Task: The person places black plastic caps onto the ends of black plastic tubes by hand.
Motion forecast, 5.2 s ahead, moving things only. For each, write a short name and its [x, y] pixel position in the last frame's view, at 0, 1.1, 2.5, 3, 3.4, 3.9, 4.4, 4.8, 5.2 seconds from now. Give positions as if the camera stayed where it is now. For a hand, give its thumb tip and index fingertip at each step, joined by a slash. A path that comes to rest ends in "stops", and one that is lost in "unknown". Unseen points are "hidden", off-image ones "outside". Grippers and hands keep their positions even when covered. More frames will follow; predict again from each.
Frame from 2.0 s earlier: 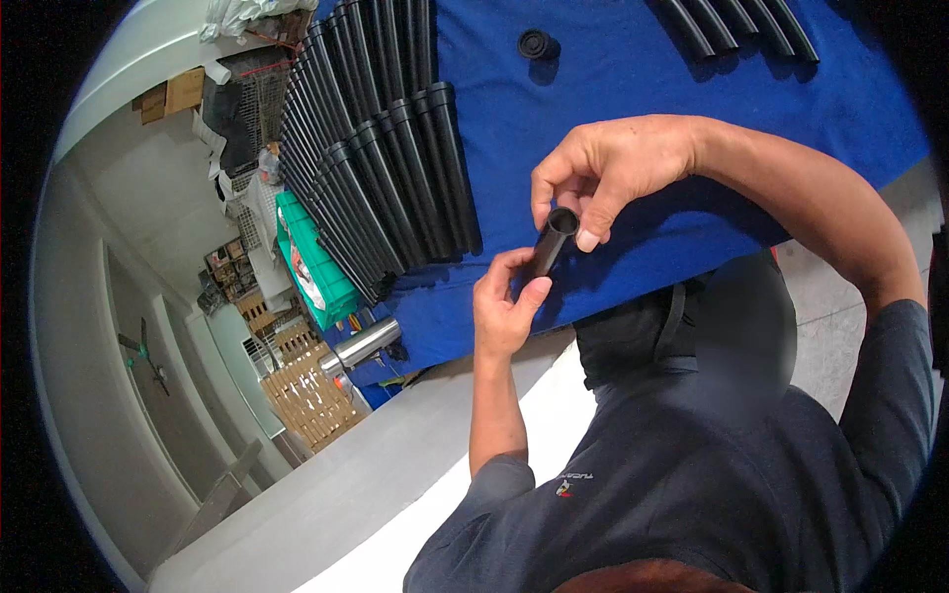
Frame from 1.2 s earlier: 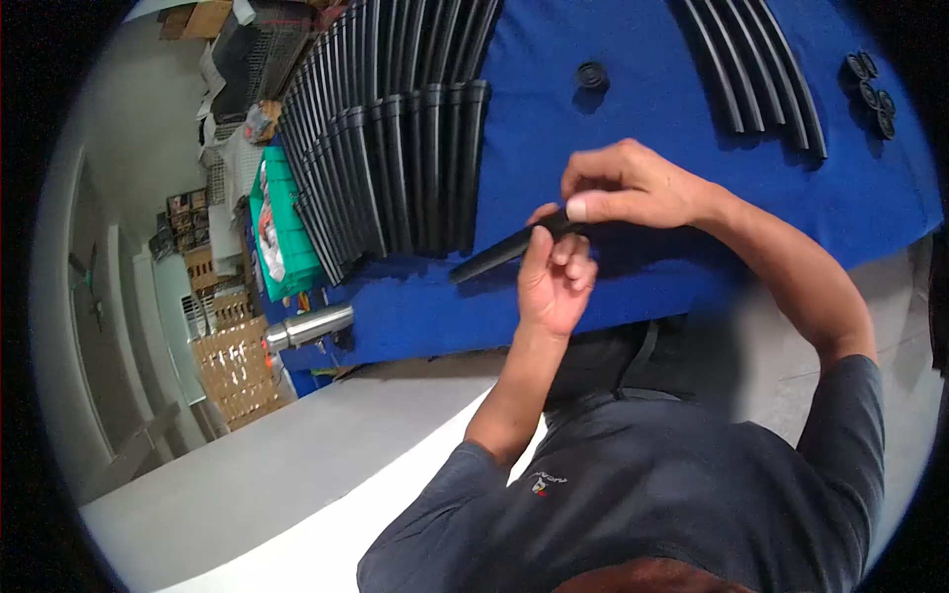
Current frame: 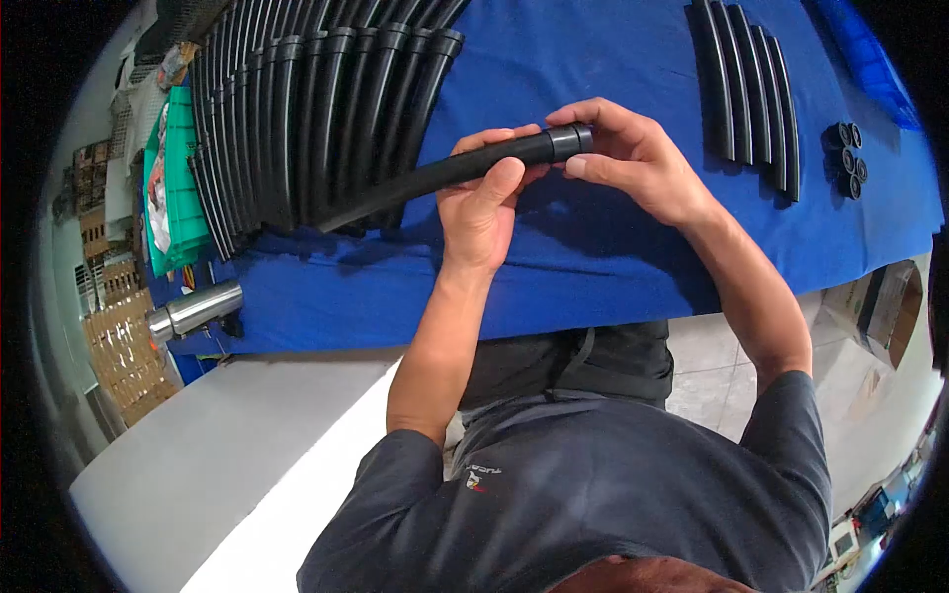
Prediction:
black plastic tube: [448, 172] [462, 183] [491, 208] [495, 209] [488, 206] [492, 207] stops
round black plastic cap: [571, 141] [583, 135] [584, 171] [588, 170] [576, 173] [580, 173] [580, 175] [581, 170] [594, 169]
left hand: [514, 163]/[508, 131] [462, 189]/[456, 143] [436, 236]/[432, 200] [443, 241]/[438, 203] [434, 235]/[435, 199] [433, 237]/[435, 201] [426, 239]/[441, 203] [437, 239]/[445, 204] [427, 232]/[440, 197]
right hand: [571, 164]/[550, 125] [581, 156]/[562, 120] [563, 205]/[560, 177] [565, 202]/[562, 180] [557, 206]/[557, 167] [559, 205]/[557, 180] [556, 213]/[556, 170] [557, 203]/[553, 180] [568, 211]/[559, 178]

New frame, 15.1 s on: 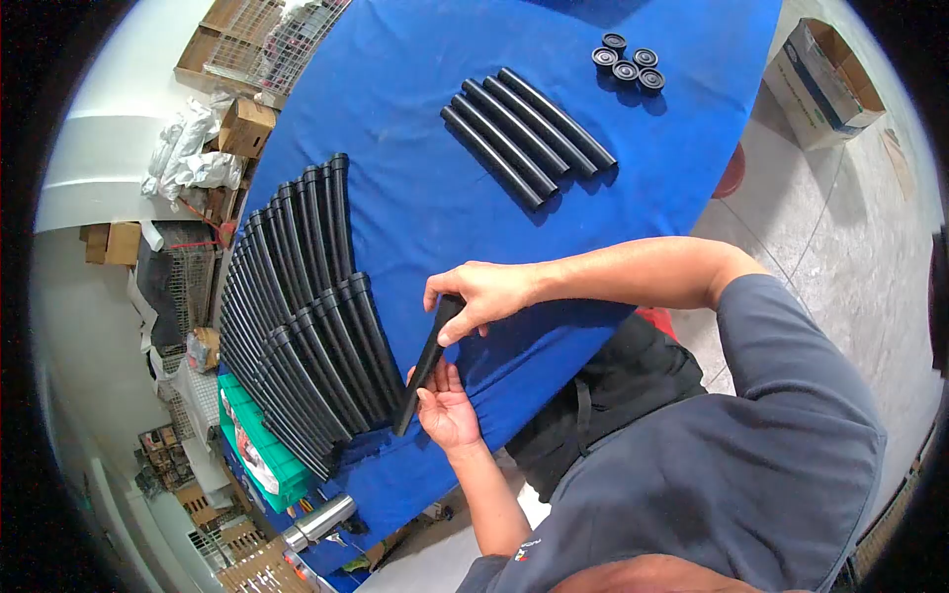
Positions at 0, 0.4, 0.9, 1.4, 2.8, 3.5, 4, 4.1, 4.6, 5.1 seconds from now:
black plastic tube: [426, 362] [428, 361] [427, 359] [427, 359] [425, 360] [417, 357] [453, 362] [445, 363] stops
left hand: [419, 393]/[415, 367] [419, 392]/[414, 366] [417, 392]/[415, 366] [417, 392]/[416, 365] [417, 390]/[418, 363] [386, 434]/[396, 391] [470, 377]/[455, 359] [457, 375]/[434, 358] [458, 373]/[433, 358] [462, 362]/[433, 347]
right hand: [446, 338]/[443, 320] [448, 339]/[446, 322] [450, 341]/[442, 321] [448, 340]/[444, 320] [441, 336]/[441, 319] [451, 315]/[440, 302] [472, 343]/[418, 313] [476, 339]/[439, 319] [468, 339]/[444, 326] [456, 332]/[441, 316]

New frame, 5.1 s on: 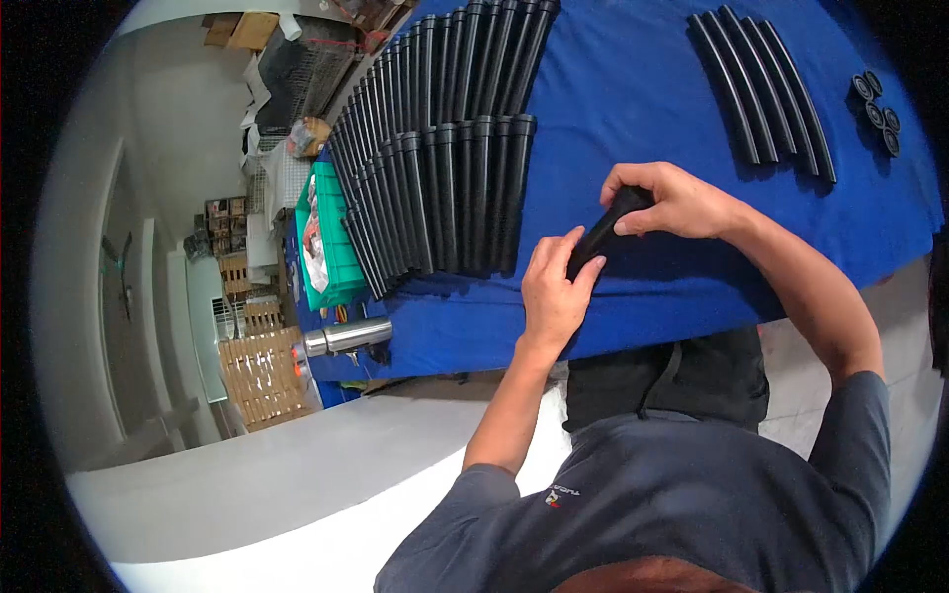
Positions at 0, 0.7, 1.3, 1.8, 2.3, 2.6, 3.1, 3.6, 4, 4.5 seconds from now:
black plastic tube: [590, 245] [583, 251] [585, 255] [585, 253] [473, 192] [452, 190] [461, 189] stops
round black plastic cap: [633, 200] [634, 197] [636, 201] [636, 201] [477, 128] [448, 123] [460, 124] stops
left hand: [599, 260]/[579, 229] [599, 257]/[585, 233] [604, 263]/[588, 239] [603, 260]/[591, 235] [496, 214]/[475, 200] [461, 184]/[439, 172] [470, 184]/[449, 171] [473, 182]/[446, 164] [544, 144]/[531, 118] [694, 102]/[717, 86]
right hand: [619, 230]/[609, 204] [620, 225]/[617, 206] [617, 229]/[619, 211] [621, 226]/[624, 211] [609, 193]/[608, 163] [611, 195]/[610, 173] [613, 200]/[612, 184] [612, 201]/[613, 188] [626, 258]/[635, 257] [632, 272]/[646, 267]

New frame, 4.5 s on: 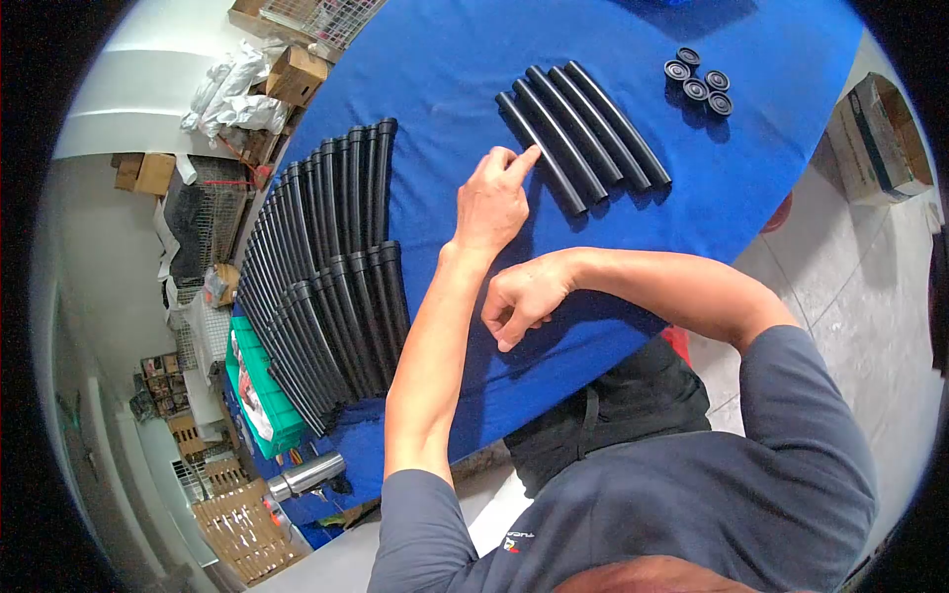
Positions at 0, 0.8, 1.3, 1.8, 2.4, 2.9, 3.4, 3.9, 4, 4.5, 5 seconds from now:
black plastic tube: [543, 153] [428, 269] [458, 382] [460, 381] [468, 378] [447, 381] [467, 370] [476, 362] [485, 354] [492, 344] hidden
left hand: [517, 179]/[533, 153] [446, 269]/[419, 240] [467, 385]/[454, 366] [467, 388]/[452, 363] [468, 390]/[452, 354] [416, 393]/[406, 374] [427, 402]/[448, 388] [485, 390]/[464, 373] [488, 370]/[466, 344] [473, 332]/[455, 314] [643, 114]/[655, 74]
right hand: [503, 352]/[518, 342] [500, 343]/[508, 338] [478, 299]/[487, 300] [474, 296]/[480, 296] [479, 302]/[477, 298] [477, 305]/[477, 304] [498, 337]/[468, 336] [501, 347]/[482, 331] [505, 349]/[488, 333] [511, 341]/[489, 325] [519, 344]/[470, 329]

